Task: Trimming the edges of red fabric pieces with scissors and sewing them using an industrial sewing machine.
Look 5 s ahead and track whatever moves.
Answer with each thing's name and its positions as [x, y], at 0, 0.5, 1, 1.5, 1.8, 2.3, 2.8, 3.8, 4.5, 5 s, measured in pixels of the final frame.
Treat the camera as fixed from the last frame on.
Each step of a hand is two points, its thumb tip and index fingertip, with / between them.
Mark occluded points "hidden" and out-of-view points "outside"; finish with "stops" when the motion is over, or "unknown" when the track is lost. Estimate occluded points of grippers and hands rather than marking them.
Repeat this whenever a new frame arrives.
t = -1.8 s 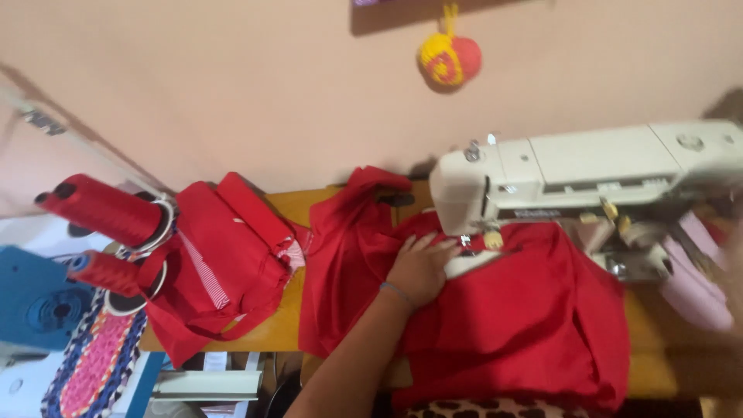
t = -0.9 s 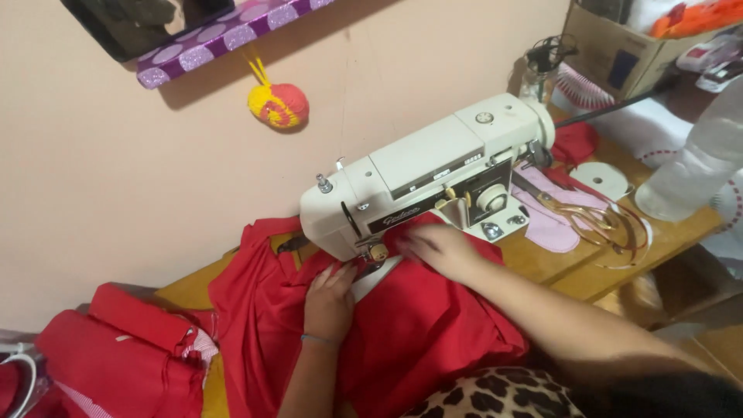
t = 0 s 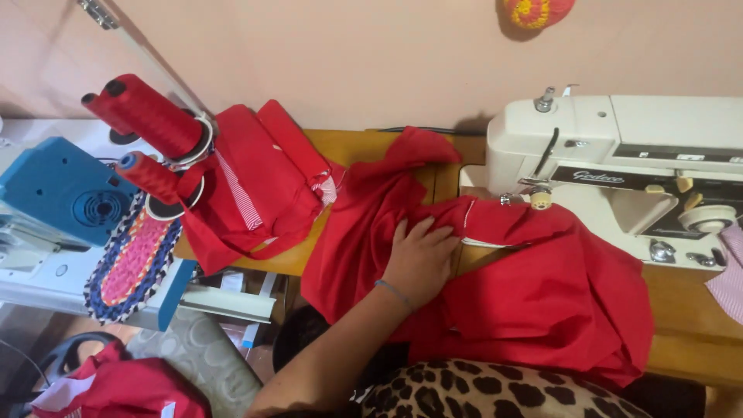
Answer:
gold-handled scissors: hidden hidden [583, 303] [564, 303] [553, 290] [524, 270] [573, 308] [581, 311] [567, 303] [561, 293]
left hand: [447, 255]/[457, 241] [485, 212]/[482, 205] [481, 202]/[480, 218] [478, 201]/[478, 215] [486, 202]/[488, 218] [499, 198]/[494, 209] [462, 239]/[475, 228] [476, 246]/[469, 247] [467, 241]/[482, 245] [463, 233]/[478, 230]

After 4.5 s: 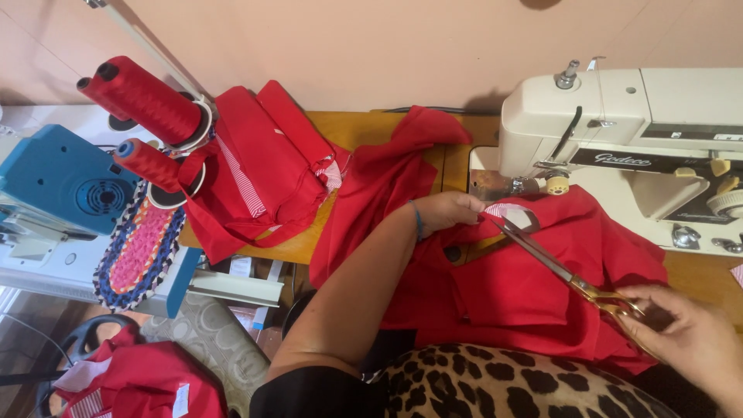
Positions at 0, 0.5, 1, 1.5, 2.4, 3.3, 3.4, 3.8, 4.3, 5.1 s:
red garment with striped trim: [488, 267] [485, 265] [482, 265] [482, 266] [482, 265] [482, 271] [483, 273] [505, 279] [514, 289] [499, 285]
gold-handled scissors: [583, 287] [577, 277] [575, 278] [576, 278] [577, 273] [613, 315] [671, 336] outside hidden hidden
left hand: [478, 223]/[494, 227] [473, 215]/[489, 212] [472, 213]/[489, 212] [479, 211]/[484, 217] [482, 210]/[490, 216] [492, 218]/[492, 216] [496, 227]/[490, 215] [505, 232]/[502, 236] [529, 275]/[540, 268] [528, 374]/[542, 371]
right hand: [624, 328]/[623, 293] [615, 317]/[621, 283] [612, 314]/[618, 282] [614, 312]/[621, 280] [620, 307]/[621, 274] [646, 340]/[650, 314] [690, 364]/[699, 341] outside unknown

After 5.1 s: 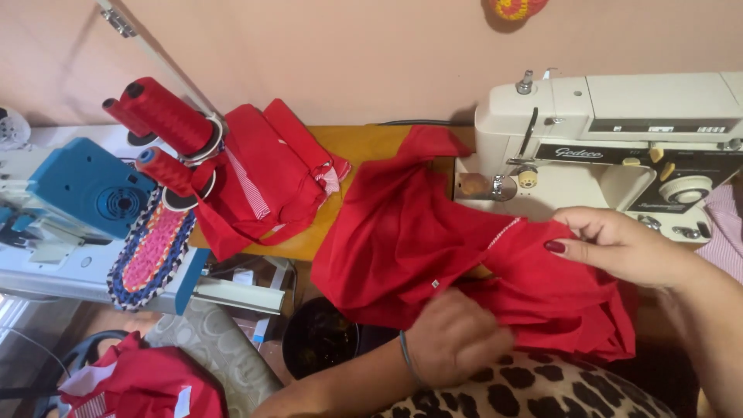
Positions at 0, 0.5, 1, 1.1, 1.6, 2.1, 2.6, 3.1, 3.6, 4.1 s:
red garment with striped trim: [470, 258] [450, 303] [485, 310] [485, 309] [485, 305] [514, 274] [497, 262] [490, 265] [497, 273] [487, 268]
left hand: [493, 329]/[504, 325] [498, 270]/[503, 272] [506, 275]/[511, 282] [503, 273]/[511, 278] [500, 276]/[513, 274] [446, 276]/[439, 252] [466, 296]/[451, 287] [500, 303]/[450, 279] [469, 294]/[474, 283] [474, 284]/[487, 293]
right hand: [554, 249]/[539, 256] [523, 299]/[514, 229] [555, 268]/[530, 259] [555, 267]/[532, 255] [553, 264]/[535, 261] [622, 217]/[618, 212] [478, 285]/[462, 268] [520, 255]/[522, 253] [518, 286]/[511, 273] [513, 275]/[504, 282]

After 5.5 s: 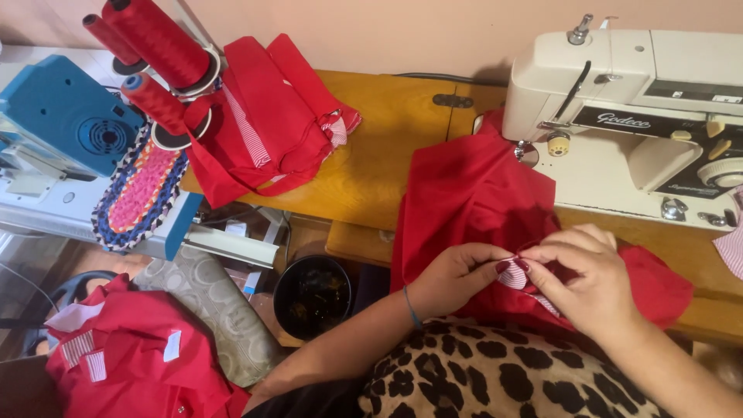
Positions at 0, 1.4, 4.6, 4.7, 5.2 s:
red garment with striped trim: [505, 238] [514, 236] [526, 218] stops
gold-handled scissors: hidden hidden hidden [620, 328] [586, 290]
left hand: [505, 266]/[523, 263] [513, 265]/[511, 268] [502, 214]/[510, 219] [503, 215]/[512, 218] [501, 221]/[513, 219]
right hand: [524, 270]/[528, 258] [555, 268]/[548, 248] unknown

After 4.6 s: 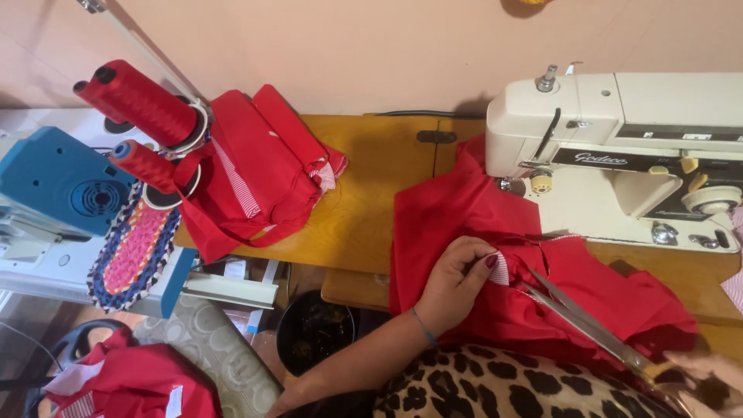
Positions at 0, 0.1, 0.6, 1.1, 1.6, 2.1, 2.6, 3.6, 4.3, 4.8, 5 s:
red garment with striped trim: [517, 261] [517, 260] [513, 262] [513, 258] [514, 258] [517, 258] [516, 257] [577, 294] [642, 296] stops
gold-handled scissors: hidden [629, 349] [589, 320] [566, 299] [564, 300] [561, 301] [560, 300] outside outside outside outside
left hand: [493, 258]/[501, 262] [494, 259]/[503, 262] [493, 265]/[504, 262] [491, 266]/[502, 259] [492, 265]/[503, 260] [492, 266]/[501, 260] [493, 267]/[504, 260] outside outside outside outside

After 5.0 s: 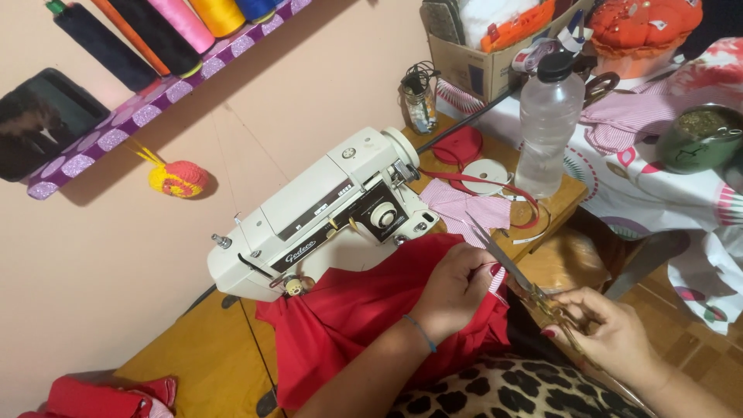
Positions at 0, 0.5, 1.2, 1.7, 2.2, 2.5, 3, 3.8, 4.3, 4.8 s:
red garment with striped trim: [374, 313] [372, 316] [307, 354] [302, 365] [311, 363] [323, 359] [346, 352] [348, 356] [325, 398] [316, 400]
gold-handled scissors: [536, 294] [554, 289] [450, 208] [440, 220] [440, 220] [440, 220] [440, 220] [440, 220] [440, 220] hidden
left hand: [485, 269]/[487, 280] [467, 274]/[467, 280] [324, 382]/[327, 389] [327, 394]/[327, 407] [325, 379]/[328, 377] [294, 391]/[306, 391] [254, 415]/[250, 387] outside/[268, 381] outside [276, 414]/[260, 371]
right hand: [551, 334]/[558, 304] [569, 319]/[567, 300] [464, 222]/[481, 225] [358, 358]/[366, 340] [360, 363]/[369, 345] [394, 323]/[369, 303] [445, 291]/[438, 276] [433, 330]/[416, 322] [416, 350]/[397, 344] [365, 344]/[333, 343]

